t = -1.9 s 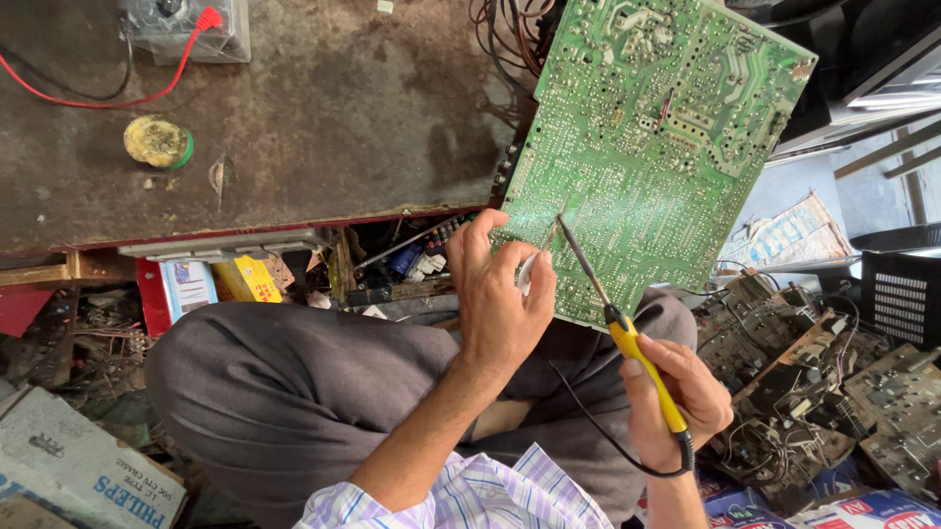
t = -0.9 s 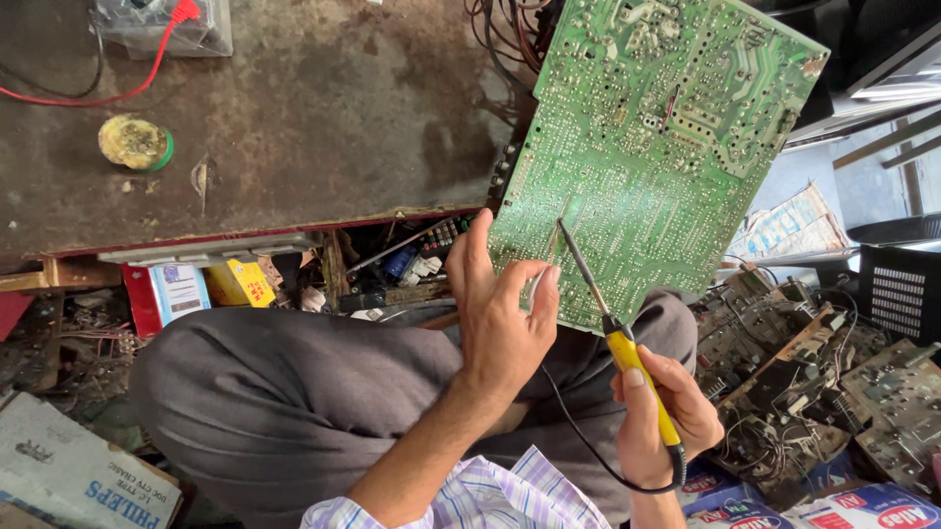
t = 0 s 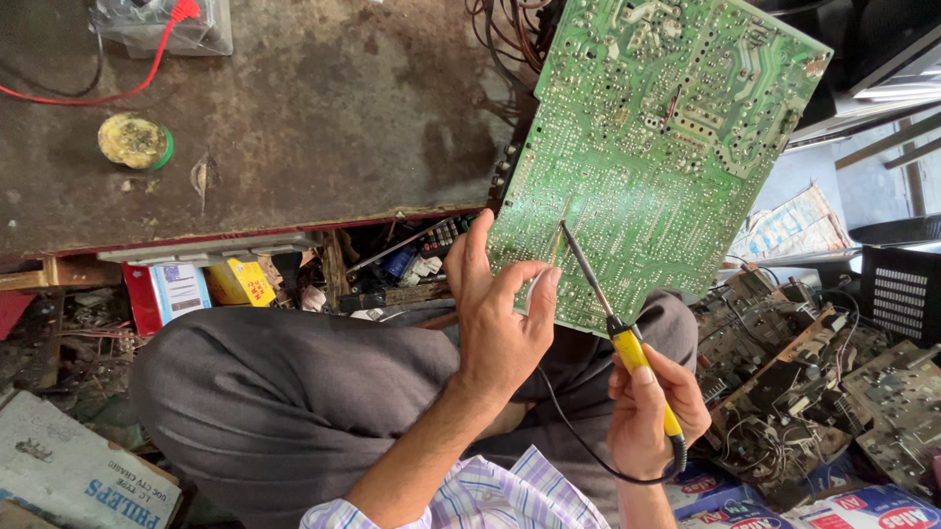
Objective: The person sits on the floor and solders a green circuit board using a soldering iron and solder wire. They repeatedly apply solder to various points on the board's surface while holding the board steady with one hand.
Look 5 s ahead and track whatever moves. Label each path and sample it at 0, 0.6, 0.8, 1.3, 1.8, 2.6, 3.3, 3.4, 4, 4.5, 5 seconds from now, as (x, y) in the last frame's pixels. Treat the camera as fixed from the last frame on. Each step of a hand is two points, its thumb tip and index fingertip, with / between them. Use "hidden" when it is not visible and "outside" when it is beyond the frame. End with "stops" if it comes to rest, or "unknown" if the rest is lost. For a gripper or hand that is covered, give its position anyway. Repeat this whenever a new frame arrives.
small white spool of solder wick: (532, 288) (531, 289) (532, 289) (532, 287) (538, 283) (539, 281) (539, 278) stops
right hand: (647, 370)/(648, 351) (641, 371)/(644, 352) (642, 372)/(647, 352) (642, 369)/(643, 351) (637, 367)/(637, 347) (634, 368)/(633, 347) (631, 364)/(630, 344) (631, 362)/(630, 344) (635, 362)/(635, 342) stops

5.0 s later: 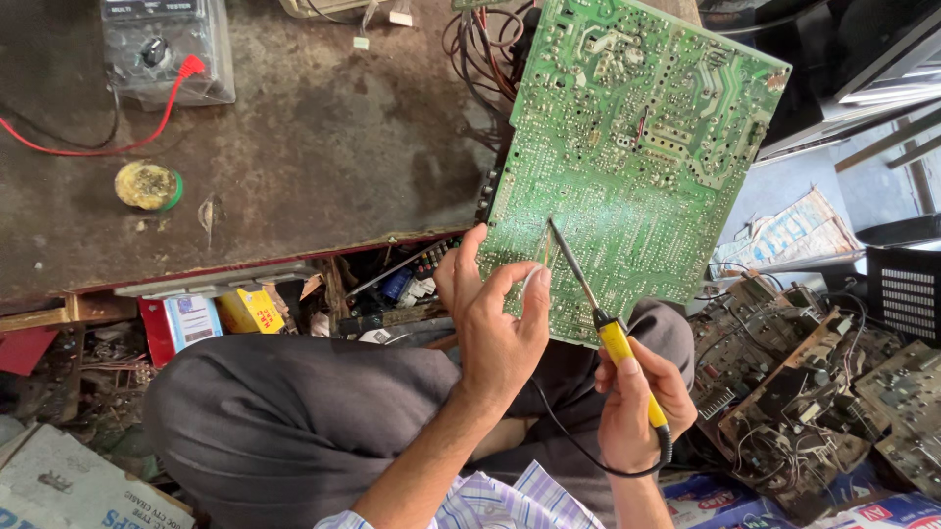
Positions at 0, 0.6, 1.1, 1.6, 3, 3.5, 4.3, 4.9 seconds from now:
yellow soldering iron: (610, 335) (611, 330) (614, 331) (631, 351) (267, 287) (230, 284) (647, 400) (633, 413)
small white spool of solder wick: (528, 284) (527, 282) (529, 281) (526, 289) (111, 281) (104, 281) (425, 351) (503, 338)
left hand: (547, 276)/(535, 270) (544, 275)/(532, 268) (547, 277)/(534, 269) (547, 276)/(535, 271) (104, 263)/(125, 264) (98, 259)/(117, 265) (425, 328)/(427, 326) (523, 323)/(509, 313)
right hand: (632, 361)/(631, 343) (632, 356)/(630, 339) (637, 358)/(636, 340) (655, 380)/(655, 359) (290, 296)/(284, 276) (247, 293)/(245, 271) (665, 440)/(676, 415) (641, 439)/(660, 421)

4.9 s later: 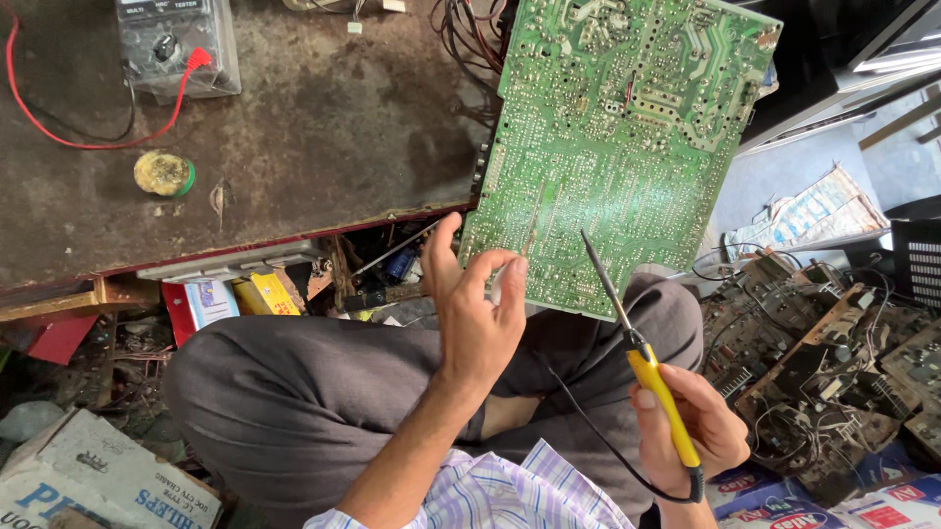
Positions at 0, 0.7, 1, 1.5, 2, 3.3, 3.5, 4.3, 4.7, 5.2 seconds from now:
yellow soldering iron: (641, 360) (633, 370) (669, 354) (722, 312) (779, 185) (666, 361) (634, 362) (612, 339) stops
small white spool of solder wick: (501, 279) (454, 258) (470, 275) (482, 265) (500, 282) (545, 265) (541, 266) stops
large green circuit board: (615, 147) (615, 147) (615, 147) (615, 147) (619, 140) (647, 134) stops
left hand: (521, 264)/(508, 256) (470, 248)/(460, 238) (490, 264)/(477, 257) (500, 256)/(485, 246) (517, 273)/(500, 264) (549, 242)/(543, 250) (544, 242)/(538, 250) (541, 247)/(535, 257) stops
right hand: (650, 385)/(669, 367) (642, 396)/(661, 376) (680, 393)/(705, 373) (732, 379)/(742, 336) (759, 228)/(776, 195) (656, 389)/(694, 371) (637, 390)/(664, 370) (617, 366)/(637, 346) (615, 365)/(635, 342) (611, 360)/(631, 341)

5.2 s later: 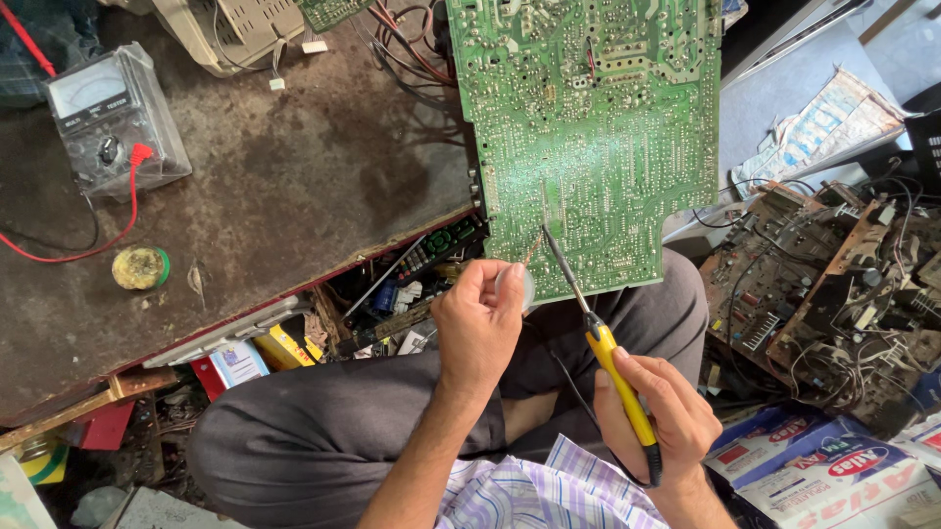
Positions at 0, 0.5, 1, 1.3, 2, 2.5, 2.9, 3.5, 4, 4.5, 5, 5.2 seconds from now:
yellow soldering iron: (601, 342) (604, 336) (596, 337) (603, 335) (600, 333) (596, 331) (598, 328) (600, 325) (618, 324) (614, 410) (408, 352) (295, 354)
small white spool of solder wick: (518, 288) (517, 288) (516, 287) (520, 284) (519, 283) (518, 280) (521, 279) (521, 278) (520, 279) (324, 331) (162, 374) (153, 360)
left hand: (521, 266)/(515, 274) (524, 268)/(516, 274) (520, 269)/(516, 273) (525, 271)/(518, 271) (522, 272)/(517, 271) (521, 272)/(514, 269) (522, 270)/(514, 269) (521, 269)/(513, 267) (516, 275)/(510, 272) (246, 428)/(249, 411) (159, 395)/(127, 380) (141, 362)/(98, 349)
right hand: (605, 367)/(618, 346) (614, 363)/(628, 337) (603, 364)/(618, 342) (610, 361)/(625, 339) (606, 357)/(622, 337) (602, 357)/(616, 336) (604, 355)/(618, 334) (605, 352)/(621, 333) (632, 342)/(644, 321) (645, 437)/(645, 405) (437, 370)/(433, 343) (328, 368)/(313, 344)

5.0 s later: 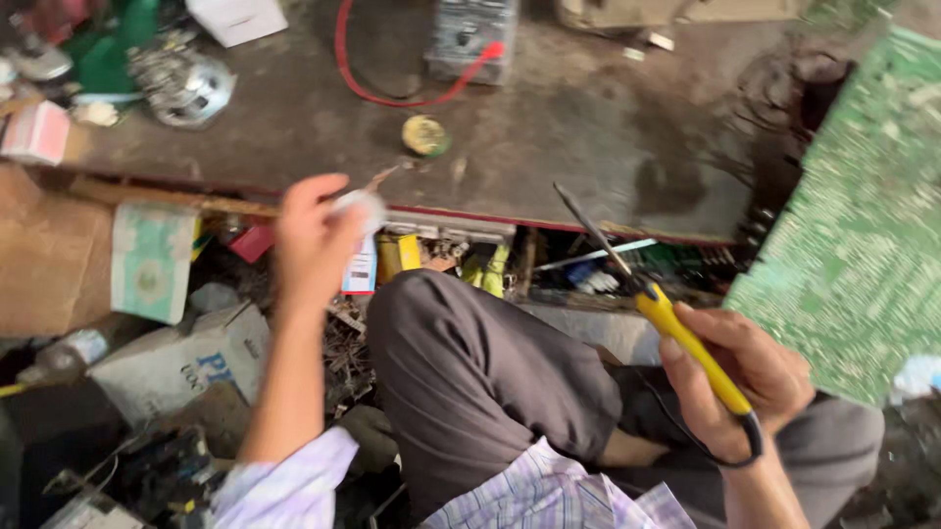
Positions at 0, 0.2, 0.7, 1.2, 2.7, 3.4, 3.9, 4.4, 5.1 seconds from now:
yellow soldering iron: (656, 306) (537, 254) (452, 202) (516, 246) (813, 439) (811, 424) (816, 417) (803, 420) (805, 420)
small white spool of solder wick: (360, 213) (371, 196) (369, 191) (368, 192) (748, 342) stops
left hand: (350, 227)/(334, 201) (365, 192)/(341, 163) (363, 187)/(337, 164) (365, 183)/(343, 159) (756, 320)/(739, 333) (759, 321)/(742, 334) (763, 323)/(744, 334) (764, 323)/(741, 335) (761, 330)/(739, 330)
right hand: (676, 335)/(691, 310) (559, 281)/(563, 255) (466, 219)/(467, 200) (536, 274)/(542, 249) (817, 461)/(846, 452) (815, 443)/(843, 435) (811, 437)/(840, 435) (801, 443)/(827, 437) (803, 441)/(829, 437)

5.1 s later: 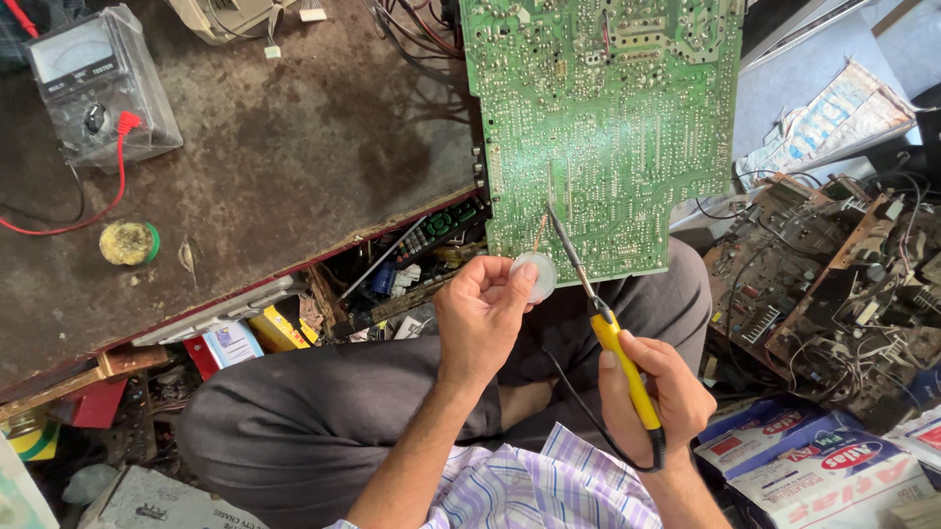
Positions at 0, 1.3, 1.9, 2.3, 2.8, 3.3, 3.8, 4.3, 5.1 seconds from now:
yellow soldering iron: (606, 328) (604, 330) (608, 331) (601, 334) (619, 361) (637, 359) (617, 345) (613, 341) (613, 337)
right hand: (612, 348)/(628, 334) (613, 350)/(627, 337) (613, 352)/(629, 341) (610, 354)/(623, 340) (630, 378)/(646, 365) (647, 374)/(662, 361) (627, 360)/(643, 346) (623, 355)/(636, 342) (615, 359)/(630, 347)

